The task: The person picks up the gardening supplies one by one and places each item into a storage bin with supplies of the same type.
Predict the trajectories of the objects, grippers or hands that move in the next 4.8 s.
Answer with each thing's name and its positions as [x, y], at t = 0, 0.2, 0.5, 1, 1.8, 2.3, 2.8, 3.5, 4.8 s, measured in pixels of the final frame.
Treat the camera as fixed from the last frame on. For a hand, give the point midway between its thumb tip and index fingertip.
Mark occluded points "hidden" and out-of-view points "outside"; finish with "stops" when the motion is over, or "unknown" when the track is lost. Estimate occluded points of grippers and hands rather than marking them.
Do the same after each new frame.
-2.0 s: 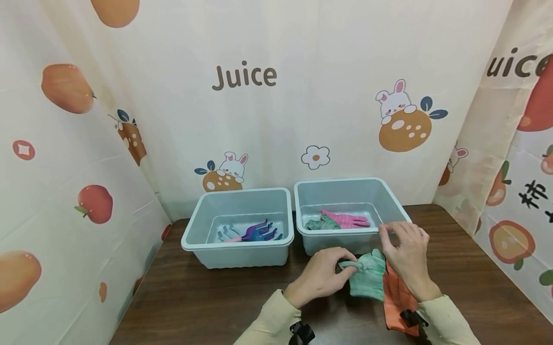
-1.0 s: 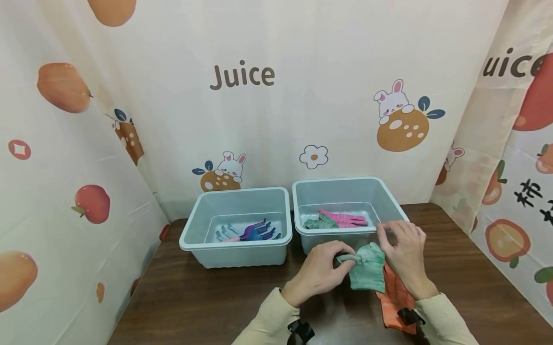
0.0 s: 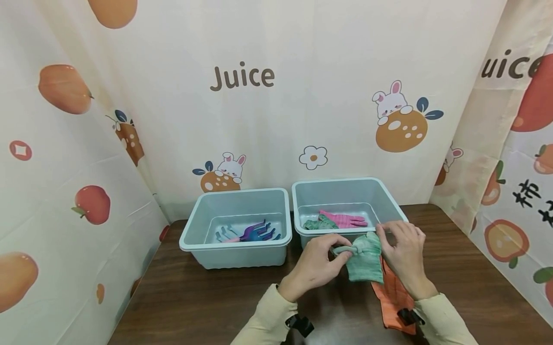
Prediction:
mint green gardening glove: [365, 256] [365, 255] [364, 253] [358, 244] [355, 235] [352, 231] [351, 223] [340, 215] [337, 209]
left hand: [354, 253] [353, 251] [353, 250] [346, 240] [342, 232] [340, 227] [337, 222] [329, 212] [327, 203]

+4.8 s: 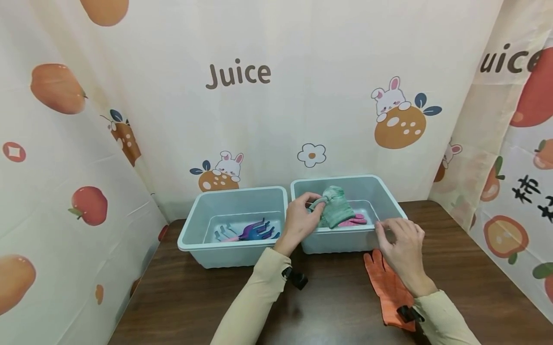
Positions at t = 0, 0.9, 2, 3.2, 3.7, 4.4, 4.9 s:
mint green gardening glove: [335, 207] [335, 205] [322, 219] stops
left hand: [325, 202] [326, 201] [330, 207] [354, 240] [359, 253] [365, 265] [367, 269]

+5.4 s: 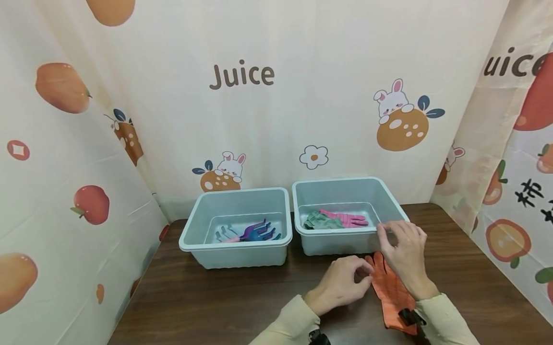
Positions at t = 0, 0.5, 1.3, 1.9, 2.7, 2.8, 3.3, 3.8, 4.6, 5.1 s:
orange gardening glove: [392, 292] [392, 292] [392, 292] [392, 292] [391, 293] [390, 293] [387, 299] [386, 302] [383, 301] [383, 300]
left hand: [374, 278] [381, 284] [382, 291] [383, 295] [386, 299] [386, 299] [384, 303] [382, 307] [384, 299] [383, 293]

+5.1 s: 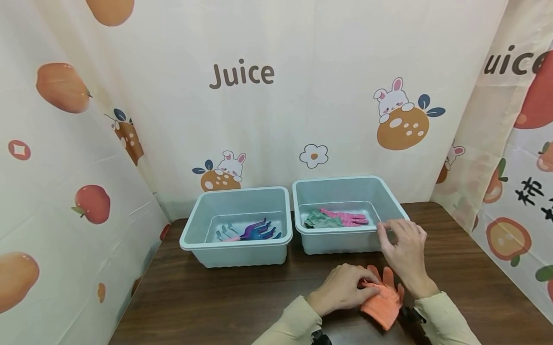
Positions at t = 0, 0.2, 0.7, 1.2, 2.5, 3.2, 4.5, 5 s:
orange gardening glove: [383, 298] [383, 298] [380, 295] [376, 290] [371, 282] [369, 274] [371, 260] [365, 239]
left hand: [383, 292] [383, 291] [381, 289] [373, 280] [368, 271] [366, 261] [365, 247] [357, 230]

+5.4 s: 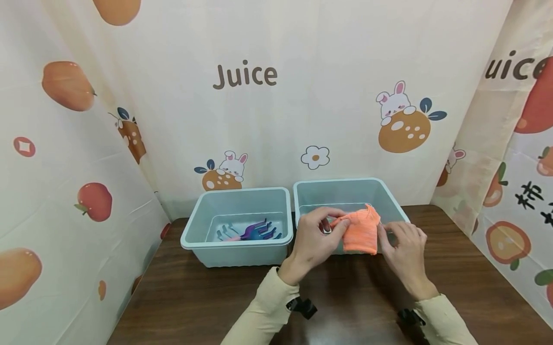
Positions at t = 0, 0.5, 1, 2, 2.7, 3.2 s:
orange gardening glove: [360, 228] [353, 217] [350, 209] [337, 209] [334, 211] [330, 218]
left hand: [350, 222] [342, 212] [339, 206] [329, 206] stops

